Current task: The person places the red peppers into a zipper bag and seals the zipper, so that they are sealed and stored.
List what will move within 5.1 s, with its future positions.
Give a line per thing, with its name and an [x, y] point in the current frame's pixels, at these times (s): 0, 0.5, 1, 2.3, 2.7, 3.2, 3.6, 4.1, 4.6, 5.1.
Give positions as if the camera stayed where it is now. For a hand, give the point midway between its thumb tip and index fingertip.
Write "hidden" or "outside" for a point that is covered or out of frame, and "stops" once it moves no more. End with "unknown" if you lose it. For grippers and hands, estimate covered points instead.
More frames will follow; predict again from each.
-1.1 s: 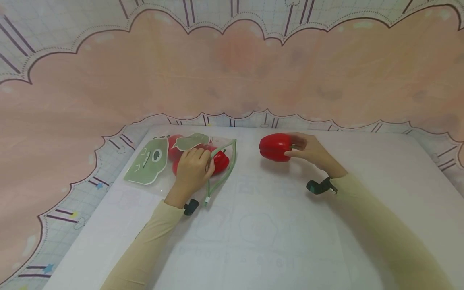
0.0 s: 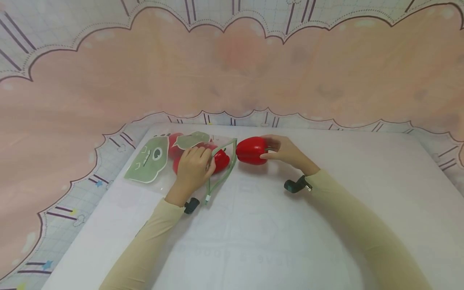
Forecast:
red bell pepper: [252, 151] [246, 153] [242, 154] [232, 157] [229, 160] [225, 161] [224, 161] [222, 160] [220, 157] [218, 154]
right hand: [254, 147] [249, 149] [243, 151] [235, 154] [230, 156] [226, 158] [225, 158] [224, 157] [223, 154] [223, 152]

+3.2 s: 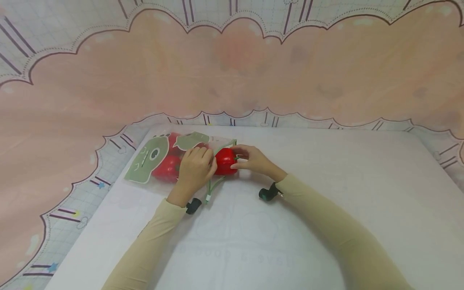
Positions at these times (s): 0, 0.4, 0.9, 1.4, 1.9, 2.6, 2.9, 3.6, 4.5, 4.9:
red bell pepper: [225, 161] [223, 162] [221, 160] [219, 158] stops
left hand: [208, 158] [208, 158] [208, 157] [207, 157] [207, 158] [207, 159] [209, 163] [214, 172] [217, 162] [217, 170]
right hand: [226, 158] [224, 158] [223, 157] [223, 155] [222, 152] [224, 154] [227, 152] [230, 143] stops

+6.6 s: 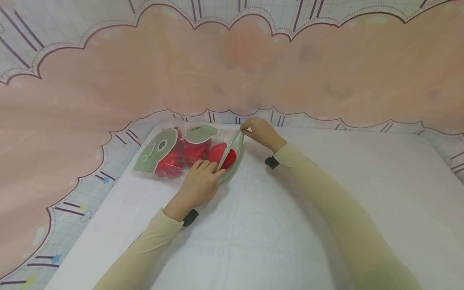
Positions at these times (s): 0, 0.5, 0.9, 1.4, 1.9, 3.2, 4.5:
red bell pepper: [223, 155] [232, 153] [234, 151] [233, 149] stops
clear zipper bag with green cartoon print: [190, 153] [200, 151] stops
left hand: [214, 178] [218, 183] [215, 176] [214, 167] [207, 164] [205, 165] [206, 171]
right hand: [237, 131] [247, 128] [251, 130] [249, 134] [239, 140] [211, 166] [229, 162]

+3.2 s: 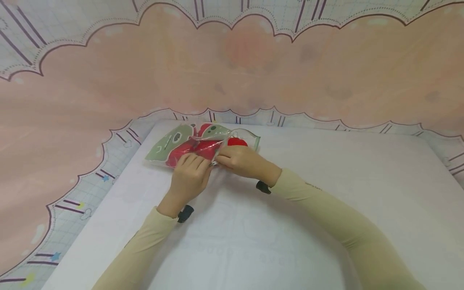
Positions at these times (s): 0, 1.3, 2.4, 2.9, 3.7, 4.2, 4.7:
clear zipper bag with green cartoon print: [202, 147] [203, 148] [205, 152] [207, 152] [208, 154] [207, 155] [202, 153]
left hand: [206, 164] [207, 170] [214, 178] [217, 183] [222, 192] [232, 194] [221, 190]
right hand: [212, 165] [230, 161] [251, 146] [260, 139] [262, 131] [257, 126] [249, 121]

